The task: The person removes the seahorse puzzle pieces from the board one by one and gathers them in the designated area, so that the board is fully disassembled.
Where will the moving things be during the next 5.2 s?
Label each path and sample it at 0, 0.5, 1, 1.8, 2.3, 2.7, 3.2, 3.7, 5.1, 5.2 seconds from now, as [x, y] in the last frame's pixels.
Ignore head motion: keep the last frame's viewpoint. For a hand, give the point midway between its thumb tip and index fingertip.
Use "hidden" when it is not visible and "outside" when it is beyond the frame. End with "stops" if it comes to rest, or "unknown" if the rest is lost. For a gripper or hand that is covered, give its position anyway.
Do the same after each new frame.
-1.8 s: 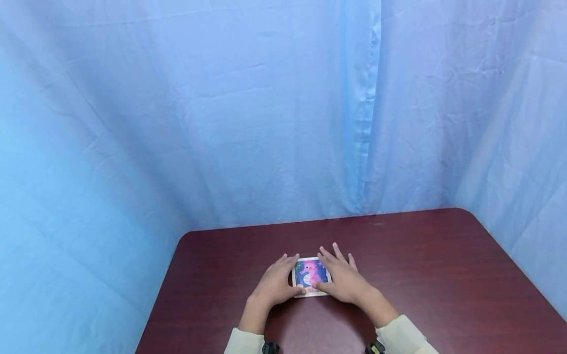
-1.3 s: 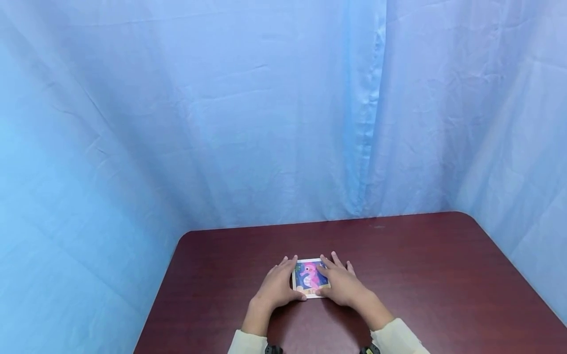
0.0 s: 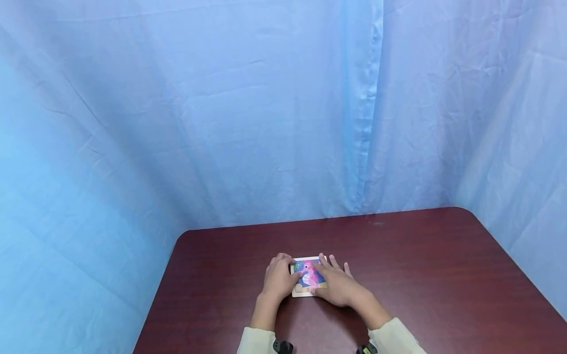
blue-green corner puzzle piece: [299, 265] [299, 265] [300, 266] [299, 266] [300, 265] [299, 266] [295, 264] [281, 267] [257, 268] [257, 268]
left hand: [303, 266] [303, 267] [303, 267] [301, 265] [301, 261] [301, 262] [294, 260] [280, 261] [256, 260] [257, 261]

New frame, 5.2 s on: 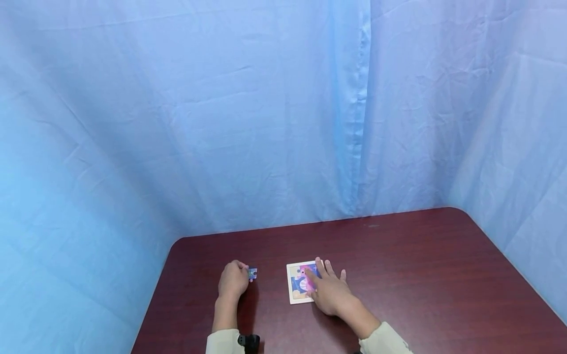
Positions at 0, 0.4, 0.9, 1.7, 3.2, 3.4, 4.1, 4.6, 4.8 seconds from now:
left hand: [252, 266] [254, 270] [257, 266] [292, 271] [304, 273] stops

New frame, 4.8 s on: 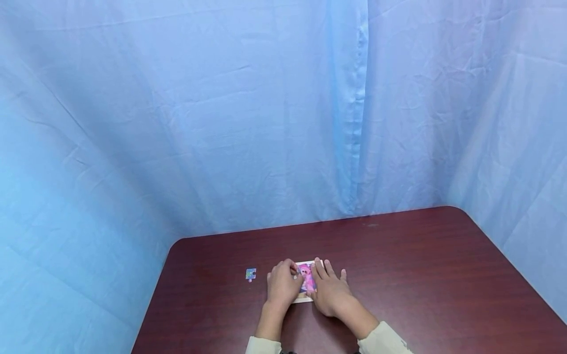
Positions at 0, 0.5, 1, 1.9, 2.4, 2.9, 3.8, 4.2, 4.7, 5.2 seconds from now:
pink seahorse head puzzle piece: [304, 268] [302, 268] [295, 267] [279, 269] [274, 270] [269, 271] [264, 272] stops
left hand: [303, 273] [302, 270] [294, 269] [280, 272] [275, 272] [270, 272] [263, 272] [264, 272] [283, 273] [297, 277]

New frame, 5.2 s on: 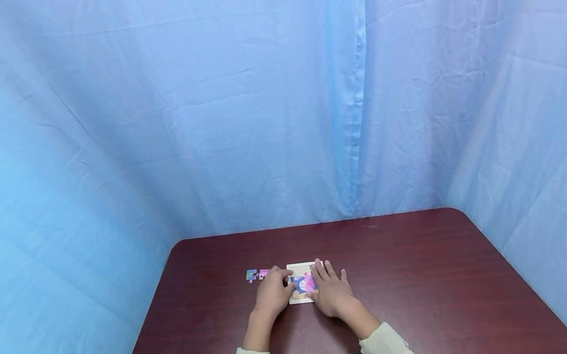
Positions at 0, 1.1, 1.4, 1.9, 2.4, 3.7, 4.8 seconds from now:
blue and white edge puzzle piece: [297, 282] [297, 282] [296, 282] [296, 283] [296, 282] [296, 285] [269, 287]
left hand: [297, 278] [299, 280] [299, 281] [300, 282] [300, 283] [298, 283] [274, 279]

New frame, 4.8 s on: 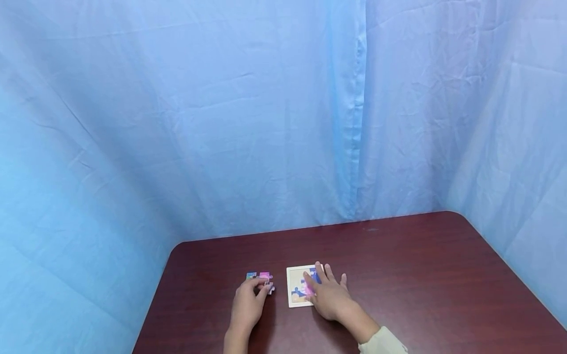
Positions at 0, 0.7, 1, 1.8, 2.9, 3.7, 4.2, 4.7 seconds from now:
blue and white edge puzzle piece: [269, 289] [254, 292] [251, 290] stops
left hand: [274, 282] [254, 285] [250, 285] [250, 283] [294, 289] [301, 289] stops

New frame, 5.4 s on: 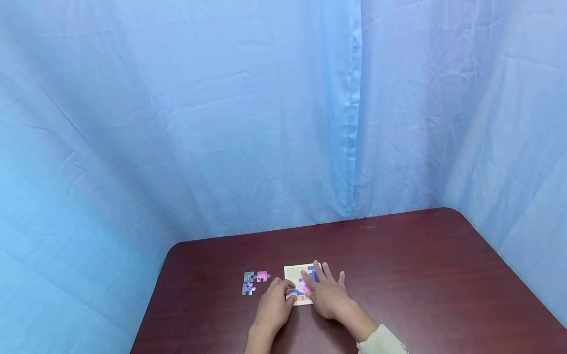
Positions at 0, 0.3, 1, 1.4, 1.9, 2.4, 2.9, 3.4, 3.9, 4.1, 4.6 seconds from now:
sand and blue corner puzzle piece: [297, 294] [297, 294] [297, 294] [297, 293] [297, 294] [296, 294] [295, 294] [287, 297] [277, 299] [272, 299] [260, 302]
left hand: [299, 291] [300, 291] [299, 291] [299, 290] [299, 289] [298, 290] [298, 291] [293, 289] [283, 290] [277, 290] [264, 291]

